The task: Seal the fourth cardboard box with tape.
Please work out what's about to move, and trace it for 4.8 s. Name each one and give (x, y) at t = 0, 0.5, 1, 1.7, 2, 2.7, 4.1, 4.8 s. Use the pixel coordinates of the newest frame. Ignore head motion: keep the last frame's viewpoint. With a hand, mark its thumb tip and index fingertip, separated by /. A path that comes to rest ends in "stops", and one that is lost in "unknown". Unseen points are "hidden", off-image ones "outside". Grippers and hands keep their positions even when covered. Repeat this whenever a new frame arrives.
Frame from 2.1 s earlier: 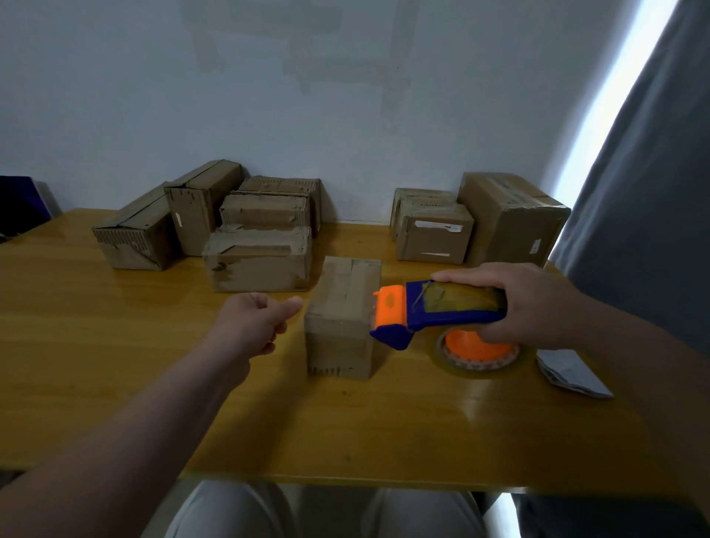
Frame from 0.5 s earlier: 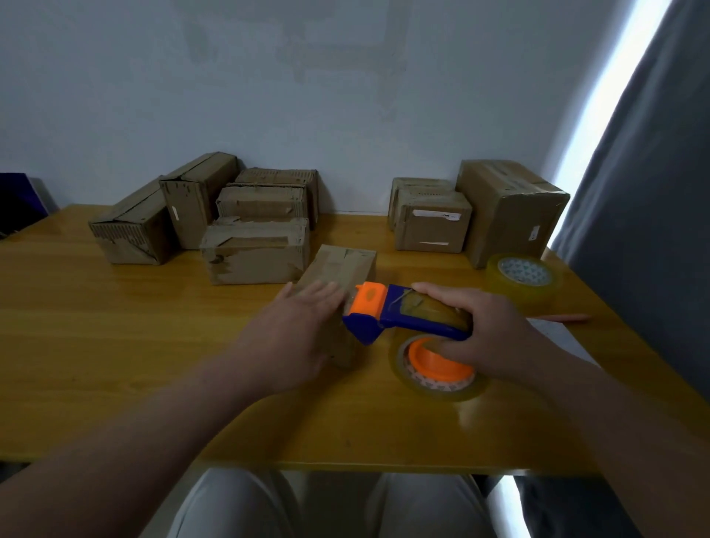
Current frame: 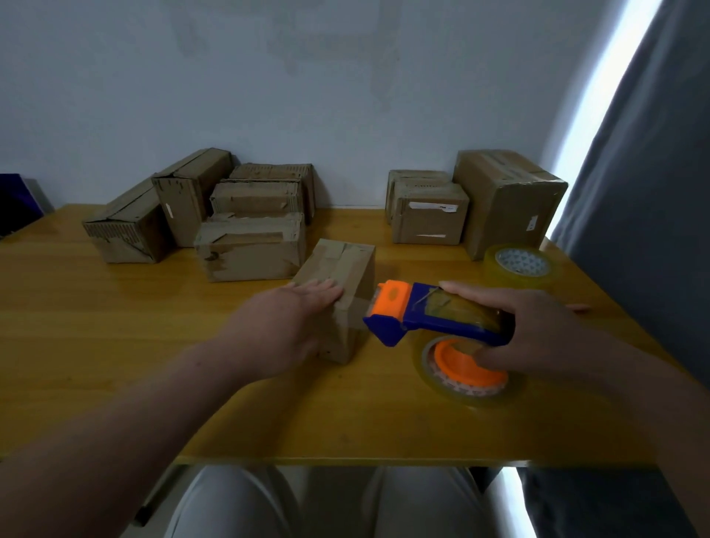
orange and blue tape dispenser: (446, 328) (422, 341) (446, 316) (466, 336) (475, 330) (460, 312) stops
small plain cardboard box: (335, 297) (335, 297) (333, 298) (325, 334) (328, 336) (327, 335) (323, 335) (324, 302)
left hand: (325, 334)/(352, 271) (320, 320)/(352, 269) (320, 303)/(350, 269) (353, 251)/(362, 219) (356, 281)/(373, 260) (343, 290)/(356, 289) (315, 273)/(306, 247) (305, 285)/(307, 250)
right hand: (465, 357)/(438, 280) (422, 348)/(394, 298) (426, 311)/(433, 265) (410, 291)/(402, 259) (404, 290)/(387, 268) (361, 264)/(367, 252) (333, 268)/(331, 252) (326, 275)/(322, 232)

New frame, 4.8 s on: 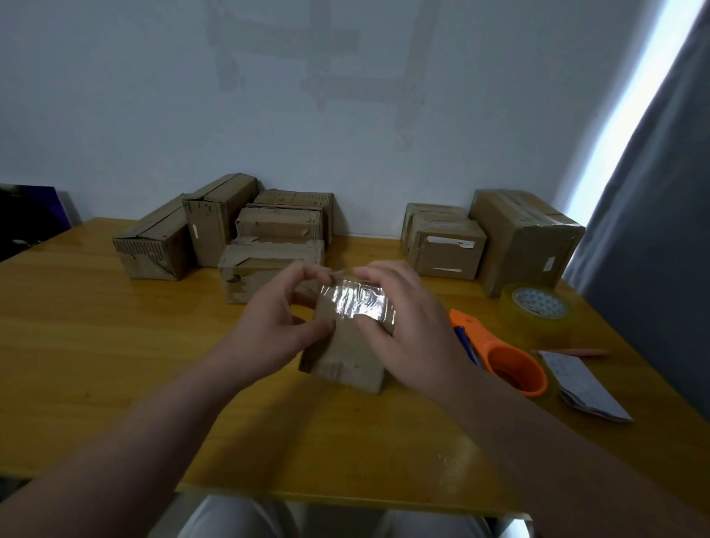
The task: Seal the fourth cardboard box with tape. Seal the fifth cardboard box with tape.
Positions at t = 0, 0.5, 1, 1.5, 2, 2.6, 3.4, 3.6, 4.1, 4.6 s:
small plain cardboard box: (349, 335) (367, 348) (358, 352) (356, 347) (354, 348) (359, 351) (379, 320) (407, 287) (449, 258) (450, 251)
cardboard box with torn patches: (268, 271) (268, 271) (268, 271) (268, 271) (268, 271) (268, 271) (268, 271) (268, 271) (274, 262) (283, 272)
left hand: (333, 317)/(337, 283) (334, 359)/(338, 342) (351, 359)/(341, 351) (335, 410)/(352, 320) (331, 411)/(354, 322) (330, 410)/(353, 318) (342, 319)/(340, 276) (336, 279)/(336, 245) (320, 284)/(325, 246) (310, 281)/(309, 248)
right hand: (354, 309)/(352, 266) (355, 396)/(345, 380) (378, 403)/(360, 311) (373, 410)/(337, 344) (354, 402)/(323, 341) (374, 407)/(335, 355) (393, 319)/(328, 288) (411, 289)/(363, 261) (436, 257)/(421, 242) (411, 261)/(395, 245)

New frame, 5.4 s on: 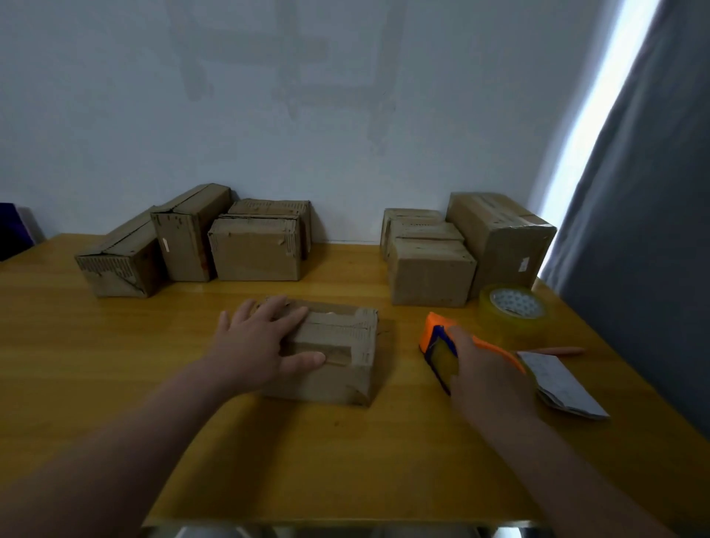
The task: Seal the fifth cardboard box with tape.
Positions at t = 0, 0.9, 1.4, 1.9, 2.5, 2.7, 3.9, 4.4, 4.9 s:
orange and blue tape dispenser: (466, 359) (387, 321) (398, 323) (390, 331) (384, 343) (382, 344) (390, 345) (447, 351) (458, 355)
cardboard box with torn patches: (316, 352) (369, 400) (363, 401) (363, 401) (363, 401) (363, 401) (369, 405) (370, 400) (376, 399)
left hand: (329, 353)/(310, 302) (334, 373)/(342, 336) (306, 313)/(311, 320) (292, 320)/(298, 323) (280, 345)/(277, 366) (292, 354)/(288, 380) (345, 393)/(338, 324) (344, 413)/(331, 324) (402, 424)/(365, 330)
right hand: (453, 371)/(450, 312) (404, 339)/(385, 274) (419, 346)/(396, 278) (413, 346)/(379, 283) (389, 337)/(352, 296) (389, 335)/(353, 296) (390, 335)/(357, 294) (450, 346)/(413, 304) (459, 350)/(428, 311)

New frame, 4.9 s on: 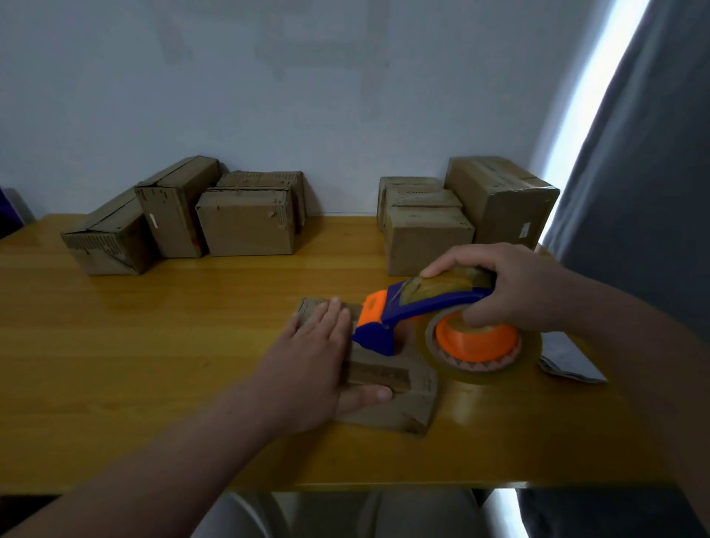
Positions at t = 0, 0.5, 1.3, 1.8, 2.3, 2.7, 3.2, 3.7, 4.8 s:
orange and blue tape dispenser: (446, 319) (406, 316) (425, 340) (421, 353) (432, 370) (447, 374) (428, 374) (434, 369) (445, 327)
cardboard box with torn patches: (366, 367) (334, 355) (316, 345) (303, 334) (304, 333) (309, 334) (309, 333) (307, 334) (333, 327)
left hand: (391, 391)/(355, 299) (336, 369)/(335, 288) (383, 381)/(353, 292) (350, 367)/(341, 289) (351, 363)/(375, 303) (347, 368)/(374, 305) (351, 343)/(372, 302) (352, 339)/(372, 301) (361, 349)/(360, 293)
right hand: (450, 316)/(417, 276) (406, 315)/(386, 269) (437, 358)/(423, 298) (431, 373)/(420, 310) (431, 383)/(426, 327) (459, 395)/(449, 329) (421, 371)/(412, 327) (430, 360)/(417, 335) (450, 341)/(468, 299)

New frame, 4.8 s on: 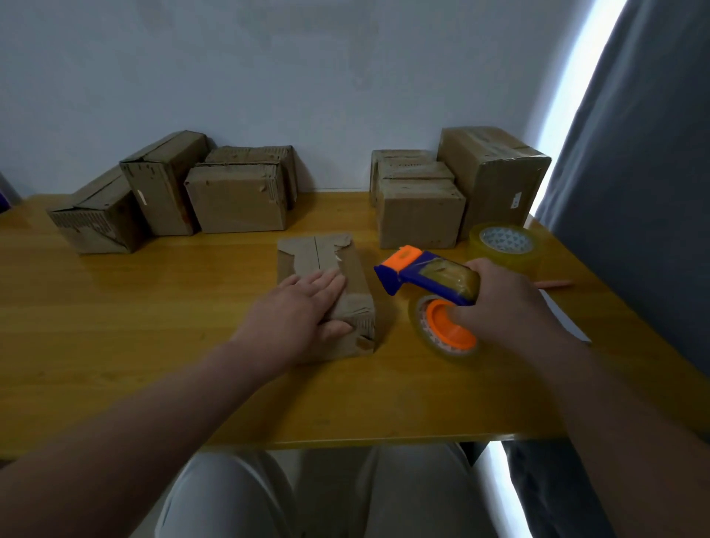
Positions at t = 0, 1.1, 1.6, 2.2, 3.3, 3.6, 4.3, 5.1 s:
orange and blue tape dispenser: (435, 294) (394, 288) (406, 301) (405, 304) (410, 309) (428, 305) (427, 331) (446, 344)
left hand: (353, 315)/(350, 262) (320, 276)/(323, 278) (259, 279)/(252, 293) (271, 296)/(266, 315) (310, 332)/(312, 259) (311, 333)/(324, 264) (332, 319)/(360, 267) (334, 310)/(359, 265)
right hand: (440, 306)/(457, 266) (413, 315)/(407, 246) (426, 320)/(396, 249) (433, 325)/(400, 256) (430, 331)/(403, 256) (452, 324)/(418, 251) (427, 343)/(406, 280) (440, 350)/(416, 287)

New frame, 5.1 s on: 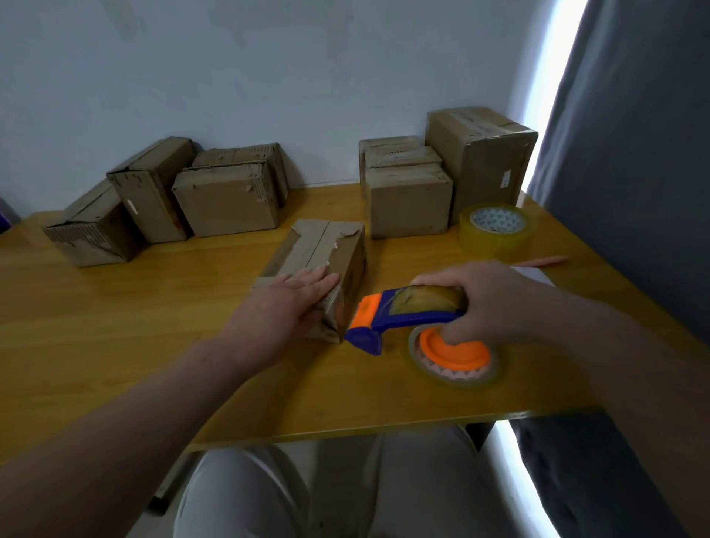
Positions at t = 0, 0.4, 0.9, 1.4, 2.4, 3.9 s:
orange and blue tape dispenser: (427, 328) (406, 325) (430, 310) (429, 287) (399, 278) (399, 278)
cardboard box with torn patches: (314, 277) (311, 278) (310, 279) (293, 262) (291, 288) (279, 278)
left hand: (322, 303)/(343, 257) (321, 302)/(344, 256) (313, 304)/(339, 261) (286, 215)/(298, 212) (300, 182)/(300, 185) (285, 256)/(275, 245)
right hand: (427, 335)/(400, 274) (414, 327)/(387, 283) (416, 307)/(426, 259) (420, 300)/(410, 251) (313, 275)/(320, 246) (283, 234)/(296, 224)

